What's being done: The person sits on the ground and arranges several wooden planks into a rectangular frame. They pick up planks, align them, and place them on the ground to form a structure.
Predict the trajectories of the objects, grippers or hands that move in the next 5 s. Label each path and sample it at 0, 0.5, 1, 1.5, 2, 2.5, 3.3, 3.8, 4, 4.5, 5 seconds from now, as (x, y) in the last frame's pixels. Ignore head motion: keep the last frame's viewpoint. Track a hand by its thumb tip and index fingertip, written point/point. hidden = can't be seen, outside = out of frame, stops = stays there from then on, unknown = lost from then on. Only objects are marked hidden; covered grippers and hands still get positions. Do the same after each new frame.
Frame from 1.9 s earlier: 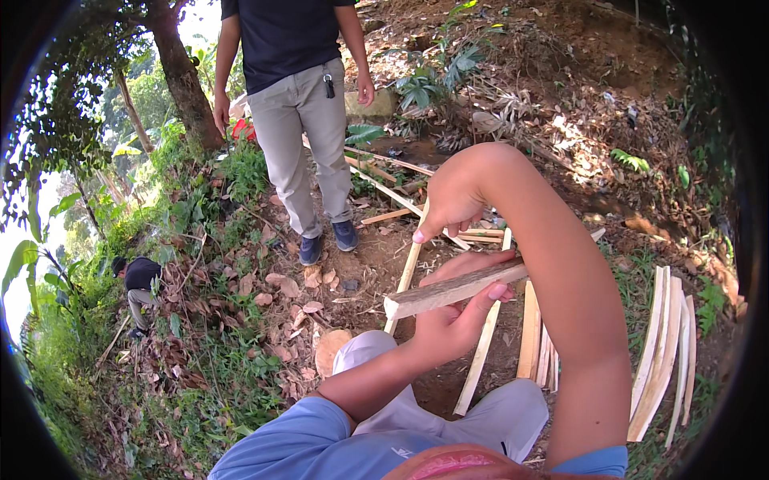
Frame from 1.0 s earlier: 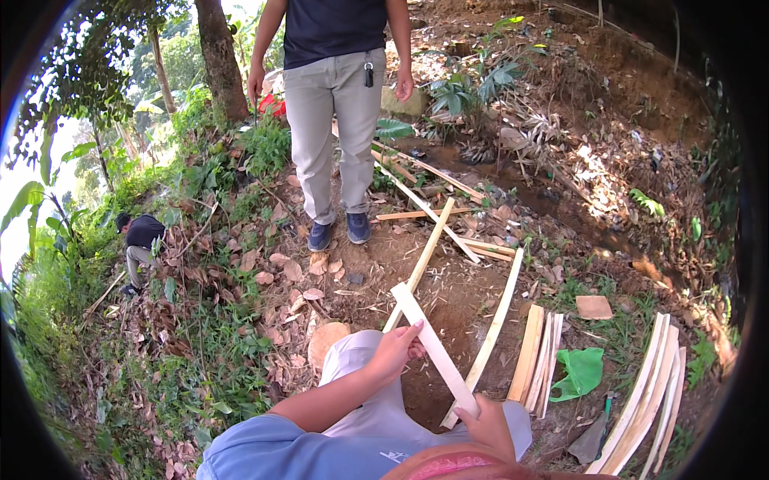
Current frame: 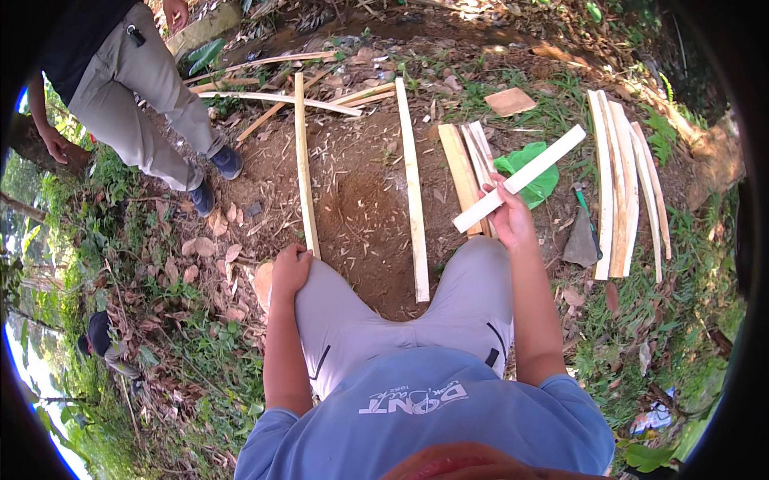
short wooden plank: (523, 178) (507, 207) (499, 213) (492, 213) (493, 215) (491, 216) (493, 221) stops
long pale wooden plank: (413, 187) (413, 187) (410, 172) (384, 133) (364, 149) (395, 182) (403, 187) (400, 186) (403, 186) (397, 183) (398, 182)
left hand: (310, 250)/(304, 250) (393, 257)/(372, 250) (419, 218)/(414, 228) (368, 180)/(366, 184) (360, 211)/(345, 210) (389, 226)/(387, 231) (410, 252)/(403, 254) stops
right hand: (503, 185)/(495, 176) (493, 215)/(482, 206) (479, 230)/(473, 219) (472, 232)/(466, 223) (473, 233)/(466, 223) (474, 232)/(466, 223) (479, 229)/(468, 222) (481, 230)/(471, 223) stops

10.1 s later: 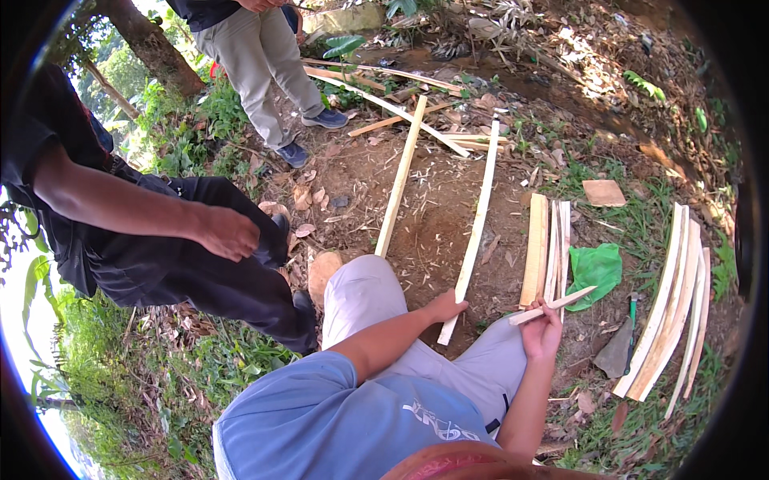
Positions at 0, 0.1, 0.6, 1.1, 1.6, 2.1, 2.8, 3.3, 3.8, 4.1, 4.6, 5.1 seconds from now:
short wooden plank: (554, 305) (554, 306) (554, 305) (558, 303) (554, 310) (554, 309) (542, 302) (535, 303) (540, 305) (540, 303) (545, 303) (567, 336)
right hand: (546, 307)/(541, 299) (547, 308)/(542, 299) (545, 308)/(540, 299) (542, 311)/(541, 296) (544, 314)/(540, 297) (541, 313)/(538, 296) (532, 316)/(523, 296) (533, 319)/(517, 301) (538, 319)/(520, 300) (539, 322)/(522, 302) (543, 320)/(530, 304) (560, 365)/(550, 340)

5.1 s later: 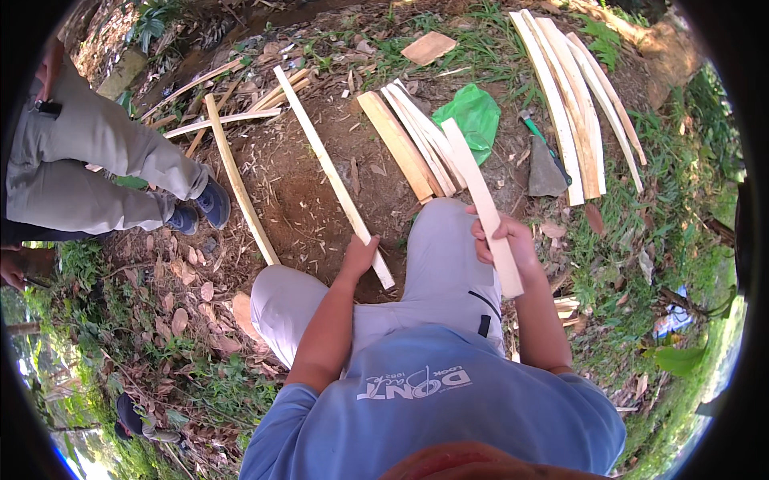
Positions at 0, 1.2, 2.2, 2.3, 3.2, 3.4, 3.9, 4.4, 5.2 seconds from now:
short wooden plank: (484, 204) (497, 246) (358, 202) (336, 193) (316, 201) stops
long pale wooden plank: (333, 176) (333, 173) (332, 177) (331, 177) (330, 179) (342, 179) (356, 173) (359, 172) (349, 171)
long yellowish wooden plank: (237, 186) (237, 186) (237, 186) (237, 186) (241, 196) (246, 194) (243, 196) (252, 204) (287, 195)
left hand: (377, 237)/(362, 239) (382, 235)/(365, 236) (342, 225)/(353, 233) (331, 224)/(349, 228) (294, 260)/(278, 269) (295, 261)/(277, 270) (295, 259)/(278, 269) (290, 251)/(283, 252) (312, 254)/(314, 255)
right hand: (499, 233)/(471, 217) (500, 249)/(490, 246) (349, 225)/(353, 184) (331, 222)/(343, 177) (349, 237)/(353, 238) (358, 232)/(362, 237) (365, 236)/(367, 238) (362, 240)/(367, 239) (351, 229)/(359, 235)

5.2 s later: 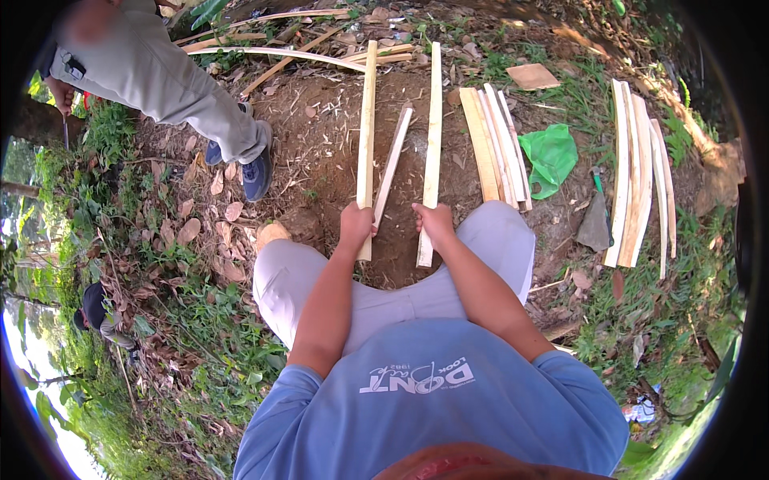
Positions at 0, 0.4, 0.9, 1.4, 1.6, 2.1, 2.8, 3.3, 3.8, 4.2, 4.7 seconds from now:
long yellowish wooden plank: (367, 149) (382, 148) stops
left hand: (367, 214)/(367, 215) (388, 215)/(385, 211) (390, 210)/(384, 213) (394, 212)/(393, 213) stops

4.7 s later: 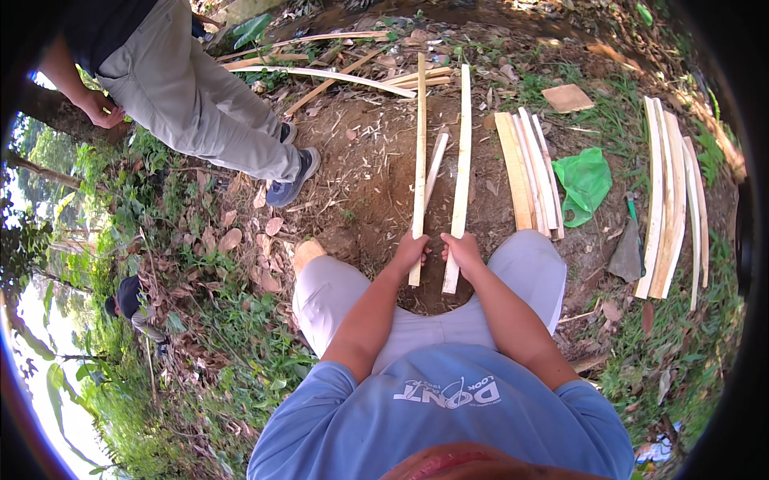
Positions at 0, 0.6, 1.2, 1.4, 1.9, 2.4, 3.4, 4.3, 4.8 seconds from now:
long pale wooden plank: (463, 176) (463, 178) (462, 177) (461, 177) (460, 180) (460, 181) (464, 177) (506, 159) (468, 181)
right hand: (443, 234)/(446, 241) (451, 230)/(455, 236) (452, 229)/(456, 235) (451, 229)/(455, 235) (449, 225)/(455, 235) (448, 226)/(455, 235) (442, 234)/(446, 237) (480, 225)/(484, 226) (452, 248)/(454, 248)

